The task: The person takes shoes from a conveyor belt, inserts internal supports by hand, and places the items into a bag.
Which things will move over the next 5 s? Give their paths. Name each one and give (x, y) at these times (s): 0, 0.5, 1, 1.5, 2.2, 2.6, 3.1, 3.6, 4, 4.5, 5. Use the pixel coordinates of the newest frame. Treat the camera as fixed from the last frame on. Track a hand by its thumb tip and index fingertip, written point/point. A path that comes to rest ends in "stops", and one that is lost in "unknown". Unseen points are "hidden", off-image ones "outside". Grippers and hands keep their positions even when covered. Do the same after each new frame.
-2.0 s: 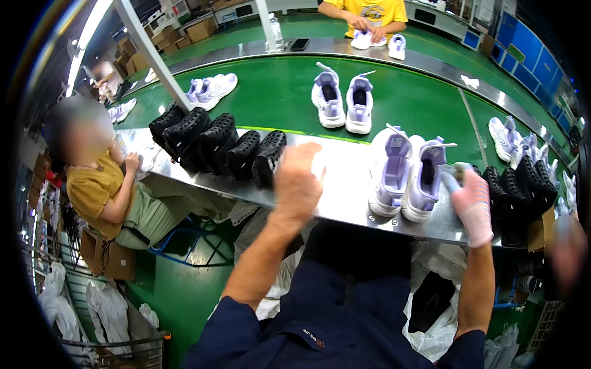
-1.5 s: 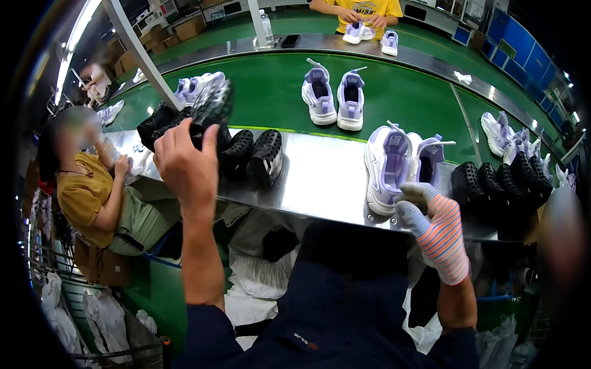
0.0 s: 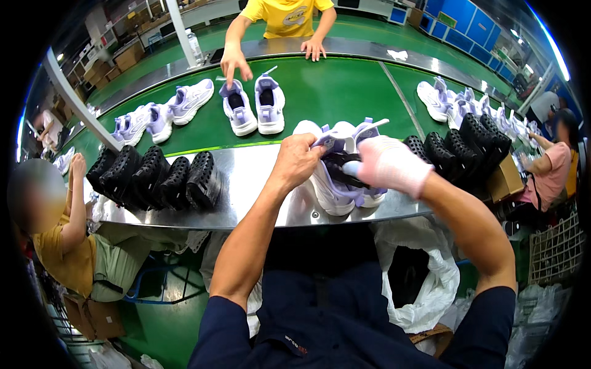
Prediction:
white and lavender sneaker: (327, 183) (328, 184) (328, 164) (318, 145) (298, 86) (290, 91) stops
white and lavender sneaker: (367, 148) (367, 148) (367, 165) (355, 155) (330, 90) (321, 87) stops
white and lavender sneaker: (432, 100) (432, 100) (432, 100) (432, 100) (432, 100) (432, 100) (432, 100) (432, 100) (416, 93) (373, 59) (302, 159)
white and lavender sneaker: hidden hidden hidden (449, 112) (449, 112) (449, 112) (449, 112) (449, 112) (444, 116) (401, 85) (347, 151)
black perforated shoe support: (340, 167) (336, 160) (330, 152) (330, 152) hidden hidden hidden hidden hidden hidden hidden
left hand: (324, 147)/(317, 149) (321, 147)/(319, 147) (321, 168)/(307, 147) (347, 198)/(341, 169) (322, 109)/(320, 90) (325, 153)/(324, 135) (321, 155)/(322, 143) (323, 159)/(326, 147) (328, 157)/(330, 148) (331, 150)/(325, 132) (289, 164)/(272, 148)
right hand: (346, 172)/(364, 171) (330, 165)/(333, 160) (369, 156)/(376, 155) (368, 182)/(376, 176) (362, 192)/(364, 188) (363, 191)/(364, 187) (397, 104)/(401, 93) (442, 117)/(447, 109) (451, 126)/(454, 122) (395, 91)/(401, 85) (331, 208)/(327, 186)

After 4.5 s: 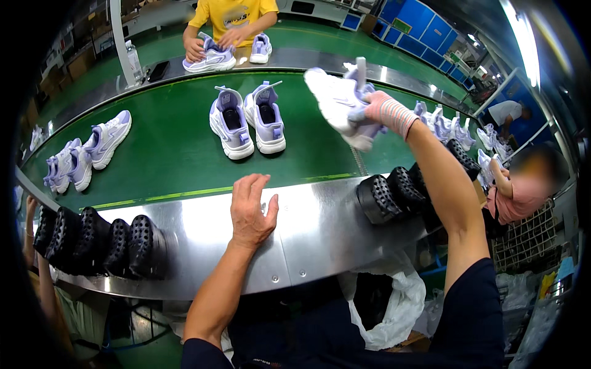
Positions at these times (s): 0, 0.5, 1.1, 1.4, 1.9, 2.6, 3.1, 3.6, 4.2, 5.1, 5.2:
white and lavender sneaker: (334, 100) (239, 248) (271, 296) stops
white and lavender sneaker: (362, 120) (296, 248) (310, 266) (310, 266) (310, 266) (325, 241) (319, 218) (312, 208) (338, 230) stops
black perforated shoe support: hidden (460, 179) (443, 176) (392, 298) (343, 262) (323, 216) (314, 196) hidden hidden hidden hidden
black perforated shoe support: hidden hidden hidden hidden hidden hidden hidden hidden (64, 247) (281, 289) (295, 282)
left hand: (276, 200)/(268, 179) (228, 228)/(207, 206) (279, 259)/(281, 244) (360, 303)/(369, 257) (316, 231)/(302, 179) (306, 181)/(309, 160) (307, 207)/(283, 178) (286, 253)/(261, 244) (93, 247)/(78, 244) (279, 261)/(280, 244) (272, 245)/(273, 238)
right hand: (352, 121)/(358, 111) (282, 278)/(274, 255) (437, 194)/(453, 187) (401, 296)/(407, 268) (355, 266)/(362, 252) (321, 208)/(323, 201) (324, 208)/(334, 205) (325, 200)/(329, 197) (339, 221)/(344, 211) (313, 320)/(309, 276) (310, 316)/(319, 266)

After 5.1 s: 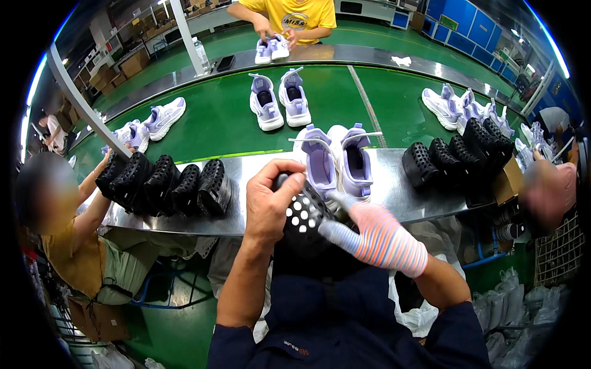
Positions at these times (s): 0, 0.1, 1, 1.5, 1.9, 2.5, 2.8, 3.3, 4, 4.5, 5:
white and lavender sneaker: (316, 161) (316, 161) (314, 180) (310, 180) (320, 171) (313, 164) (310, 151) (338, 91) (329, 105) stops
white and lavender sneaker: (354, 162) (354, 162) (354, 162) (354, 162) (359, 165) (348, 167) (347, 159) (364, 104) (357, 106) stops
white and lavender sneaker: (440, 107) (440, 107) (440, 107) (440, 107) (440, 107) (440, 107) (440, 107) (440, 107) (440, 107) (440, 107) (407, 80)
white and lavender sneaker: hidden hidden hidden hidden hidden hidden hidden (456, 119) (456, 119) (456, 119) (432, 103)
black perforated shoe support: (303, 212) (316, 211) hidden hidden (318, 158) hidden hidden hidden hidden hidden hidden
left hand: (302, 179)/(305, 168) (299, 170)/(302, 166) (305, 154)/(305, 151) (299, 156)/(293, 151) (320, 167)/(301, 145) (316, 184)/(308, 162) (353, 200)/(343, 176) (362, 125)/(350, 116) (351, 172)/(351, 159) (356, 179)/(360, 166) (361, 179)/(365, 167)
right hand: (322, 236)/(328, 203) (322, 237)/(338, 196) (320, 172)/(322, 169) (325, 160)/(324, 154) (365, 162)/(373, 155) (370, 175)/(378, 171) (361, 190)/(364, 184) (368, 198)/(371, 192) (367, 151)/(374, 151) (444, 111)/(450, 112) (423, 87)/(427, 89)

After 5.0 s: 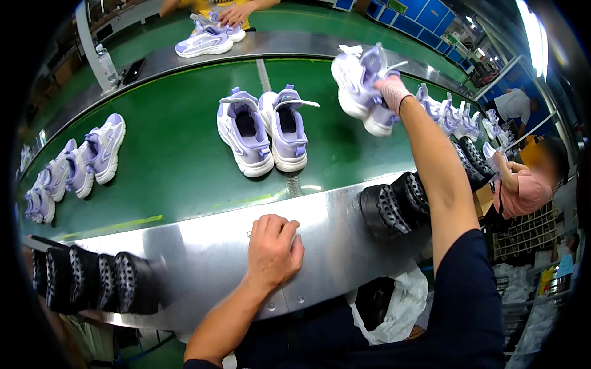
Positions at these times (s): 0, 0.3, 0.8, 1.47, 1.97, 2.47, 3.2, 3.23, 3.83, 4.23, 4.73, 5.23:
white and lavender sneaker: (353, 85) (340, 109) outside outside outside outside outside outside outside outside outside (308, 285)
white and lavender sneaker: (380, 106) (379, 142) (274, 257) (274, 257) (308, 259) (321, 261) (321, 237) (321, 235) (357, 294) stops
black perforated shoe support: hidden hidden (459, 216) (434, 181) (367, 292) (333, 235) hidden hidden hidden hidden hidden hidden
black perforated shoe support: hidden hidden hidden hidden hidden hidden hidden hidden (88, 287) (91, 309) (294, 341) (326, 286)
left hand: (291, 239)/(295, 226) (300, 266)/(278, 236) (209, 275)/(185, 251) (282, 267)/(274, 242) (294, 234)/(275, 234) (325, 222)/(314, 210) (309, 282)/(280, 259) (294, 292)/(265, 277) (95, 293)/(81, 295) (131, 337)/(102, 338) (304, 331)/(289, 288) (291, 243)/(272, 228)
right hand: (370, 86)/(374, 88) (366, 106)/(365, 113) (312, 273)/(310, 254) (431, 193)/(446, 189) (389, 284)/(396, 269) (331, 253)/(338, 240) (333, 228)/(339, 219) (333, 228)/(339, 219) (359, 263)/(362, 249) (309, 317)/(305, 280) (319, 367)/(297, 334) (335, 303)/(348, 283)

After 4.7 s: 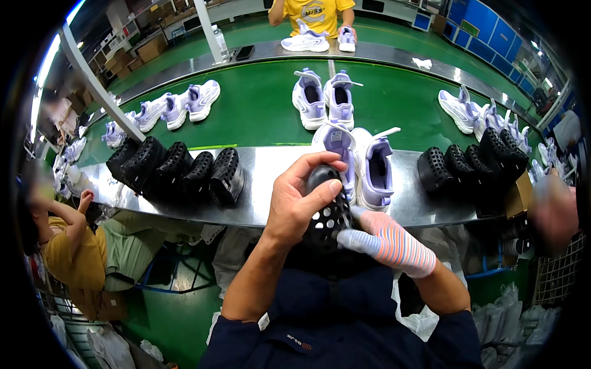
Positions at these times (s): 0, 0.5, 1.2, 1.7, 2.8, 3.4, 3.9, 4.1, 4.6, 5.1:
white and lavender sneaker: (334, 152) (346, 153) (343, 184) (353, 172) (359, 168) (378, 130) (370, 103) stops
white and lavender sneaker: (373, 171) (373, 171) (373, 171) (373, 171) (409, 173) (408, 125) (395, 105) stops
white and lavender sneaker: (457, 110) (457, 110) (457, 110) (457, 110) (457, 110) (457, 110) (457, 110) (457, 110) (443, 104) (434, 77)
white and lavender sneaker: hidden hidden hidden hidden (482, 123) (482, 123) (482, 123) (482, 123) (461, 115) (448, 92)
black perforated shoe support: (326, 210) (363, 188) (356, 174) (353, 167) hidden hidden hidden hidden hidden hidden
left hand: (337, 185)/(336, 157) (345, 140)/(335, 136) (343, 155)/(336, 160) (350, 184)/(325, 153) (345, 173)/(331, 155) (324, 181)/(324, 178) (327, 187)/(330, 184) (329, 191)/(333, 186) (333, 195)/(337, 188) (340, 192)/(343, 187)
right hand: (337, 240)/(330, 220) (367, 200)/(381, 194) (353, 182)/(354, 174) (362, 178)/(376, 168) (399, 189)/(415, 159) (391, 152)/(392, 151) (453, 95)/(455, 96) (466, 118)/(472, 120) (447, 100)/(453, 102) (450, 79)/(453, 81)

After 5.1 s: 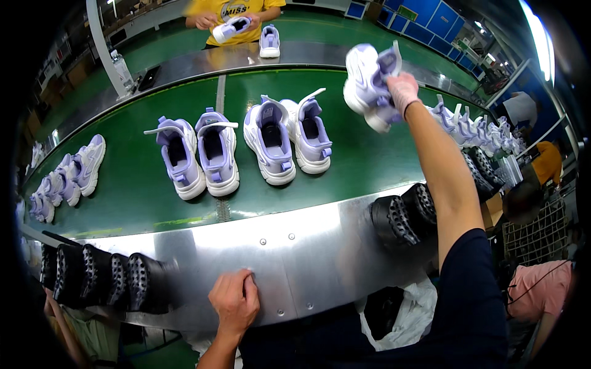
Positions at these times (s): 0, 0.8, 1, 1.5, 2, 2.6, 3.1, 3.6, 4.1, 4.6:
white and lavender sneaker: (364, 81) (292, 366) stops
white and lavender sneaker: (384, 100) (324, 342) (324, 342) (324, 342) (324, 342) (347, 274) (339, 250) (332, 243) (341, 271) (341, 271)
black perforated shoe support: hidden (465, 222) (449, 194) (419, 326) (373, 326) (351, 264) (337, 228) hidden hidden hidden
black perforated shoe support: hidden hidden hidden hidden hidden hidden hidden (102, 290) (102, 290) (82, 300)
left hand: (246, 278)/(248, 273) (207, 303)/(183, 285) (233, 328)/(227, 322) (390, 336)/(408, 294) (347, 296)/(331, 251) (334, 231)/(329, 223) (330, 245)/(298, 205) (280, 318)/(244, 308) (144, 305)/(122, 305) (100, 315)/(81, 321)
right hand: (385, 77)/(390, 79) (403, 231)/(410, 213) (452, 200)/(468, 193) (433, 320)/(441, 299) (390, 335)/(404, 316) (346, 253)/(348, 245) (347, 241)/(354, 229) (344, 232)/(351, 221) (378, 249)/(382, 235) (347, 310)/(341, 287)

